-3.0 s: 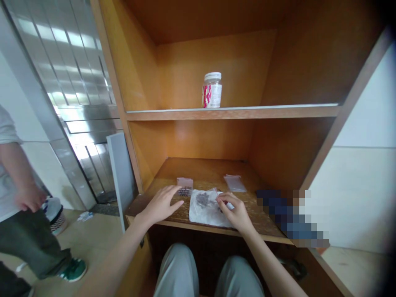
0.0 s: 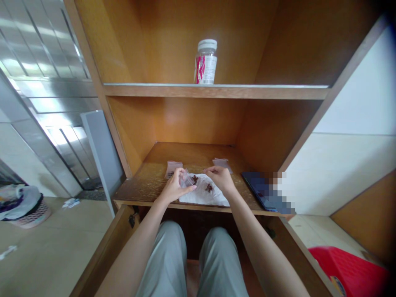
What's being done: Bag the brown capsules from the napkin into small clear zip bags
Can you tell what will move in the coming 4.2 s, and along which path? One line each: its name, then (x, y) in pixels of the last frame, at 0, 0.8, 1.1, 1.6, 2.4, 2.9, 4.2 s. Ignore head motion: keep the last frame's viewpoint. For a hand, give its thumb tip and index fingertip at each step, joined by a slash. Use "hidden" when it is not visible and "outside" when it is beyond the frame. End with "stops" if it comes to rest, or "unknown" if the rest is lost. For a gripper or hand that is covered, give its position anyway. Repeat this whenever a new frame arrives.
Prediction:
left hand: (194, 188)/(187, 173) (193, 186)/(188, 173) (193, 185)/(187, 172) (193, 186)/(186, 172) (193, 186)/(187, 173) (189, 180)/(183, 170) (188, 178)/(185, 172)
right hand: (206, 171)/(204, 173) (191, 175)/(190, 178) (197, 171)/(194, 173) unknown

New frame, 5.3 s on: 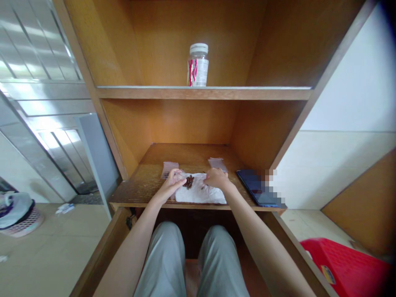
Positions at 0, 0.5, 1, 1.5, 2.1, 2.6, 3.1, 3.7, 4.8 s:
left hand: (186, 180)/(182, 173) (186, 181)/(182, 174) (187, 182)/(183, 174) (187, 182)/(183, 174) (187, 182)/(183, 174) (188, 186)/(183, 175) (187, 185)/(181, 173) (182, 179)/(183, 177) (185, 183)/(183, 183)
right hand: (206, 182)/(207, 179) (203, 183)/(207, 182) (184, 173)/(185, 178) (199, 171)/(195, 173) (205, 188)/(203, 190) (192, 174)/(190, 175) (186, 179)/(185, 181) (188, 172)/(187, 171) (190, 178)/(189, 180)

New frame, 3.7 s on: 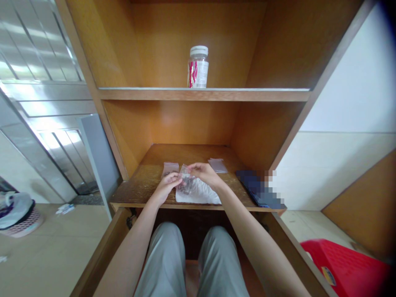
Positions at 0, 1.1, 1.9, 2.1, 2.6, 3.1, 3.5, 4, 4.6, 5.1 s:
small clear zip bag: (186, 179) (185, 182) (184, 182) (184, 183) (184, 185) (186, 187) (186, 188) (184, 192) stops
right hand: (189, 172)/(187, 171) (191, 179)/(189, 180) (190, 179)/(189, 181) (190, 179)/(189, 181) (191, 178)/(190, 181) (193, 175)/(193, 181) (193, 177)/(192, 181) (188, 181)/(187, 182) stops

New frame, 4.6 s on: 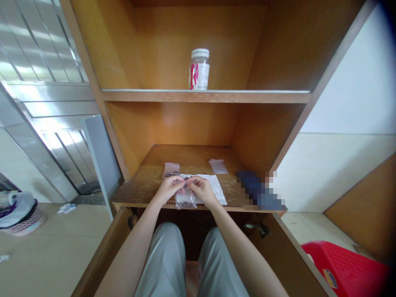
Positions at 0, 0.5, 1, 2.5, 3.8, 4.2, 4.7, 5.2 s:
small clear zip bag: (186, 194) (185, 195) (186, 192) (189, 189) (174, 166) stops
left hand: (186, 182)/(186, 185) (187, 183)/(186, 184) (184, 180)/(185, 182) (184, 179)/(182, 184) (178, 168)/(173, 164) (174, 165)/(169, 164) (182, 176)/(182, 178) (181, 179)/(181, 183)
right hand: (188, 183)/(187, 184) (188, 183)/(187, 184) (191, 180)/(189, 184) (196, 175)/(193, 182) (196, 176)/(194, 175) (194, 177)/(191, 177) (186, 188)/(182, 189) (191, 185)/(187, 187)

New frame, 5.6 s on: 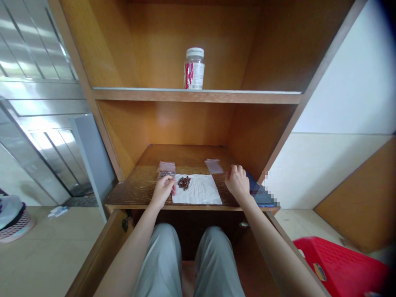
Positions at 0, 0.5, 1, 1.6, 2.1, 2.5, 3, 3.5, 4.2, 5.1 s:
small clear zip bag: (214, 166) (214, 166) (210, 165) (213, 150) (194, 168) (189, 173) (182, 178) (179, 176) (178, 174) (178, 172)
left hand: (176, 180)/(175, 184) (175, 180)/(175, 184) (175, 179)/(175, 183) (175, 179)/(174, 183) (170, 169)/(170, 172) (174, 168)/(175, 171) (174, 168)/(177, 176) (184, 174)/(184, 175) (180, 175)/(181, 178) (175, 173)/(174, 176)
right hand: (229, 173)/(231, 168) (215, 167)/(219, 163) (209, 165)/(215, 163) (221, 153)/(219, 154) (192, 180)/(197, 181) (184, 186)/(187, 187) (192, 178)/(191, 179) (184, 181)/(182, 174) (183, 176)/(180, 177) (186, 172)/(185, 175)

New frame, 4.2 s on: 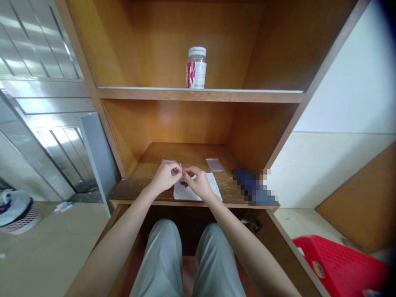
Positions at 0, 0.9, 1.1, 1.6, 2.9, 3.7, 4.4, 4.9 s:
small clear zip bag: (180, 172) (180, 169) (180, 169) (182, 171) (181, 178) (177, 179) stops
left hand: (181, 172)/(183, 175) (177, 171)/(176, 173) (178, 171)/(177, 174) (180, 166)/(181, 171) (186, 188)/(182, 169) (183, 184)/(181, 175) stops
right hand: (185, 173)/(181, 174) (187, 169)/(187, 172) (186, 170)/(186, 172) (186, 171)/(186, 171) (188, 175)/(186, 176) (189, 181)/(187, 180) (189, 181)/(187, 180) (189, 175)/(188, 174)

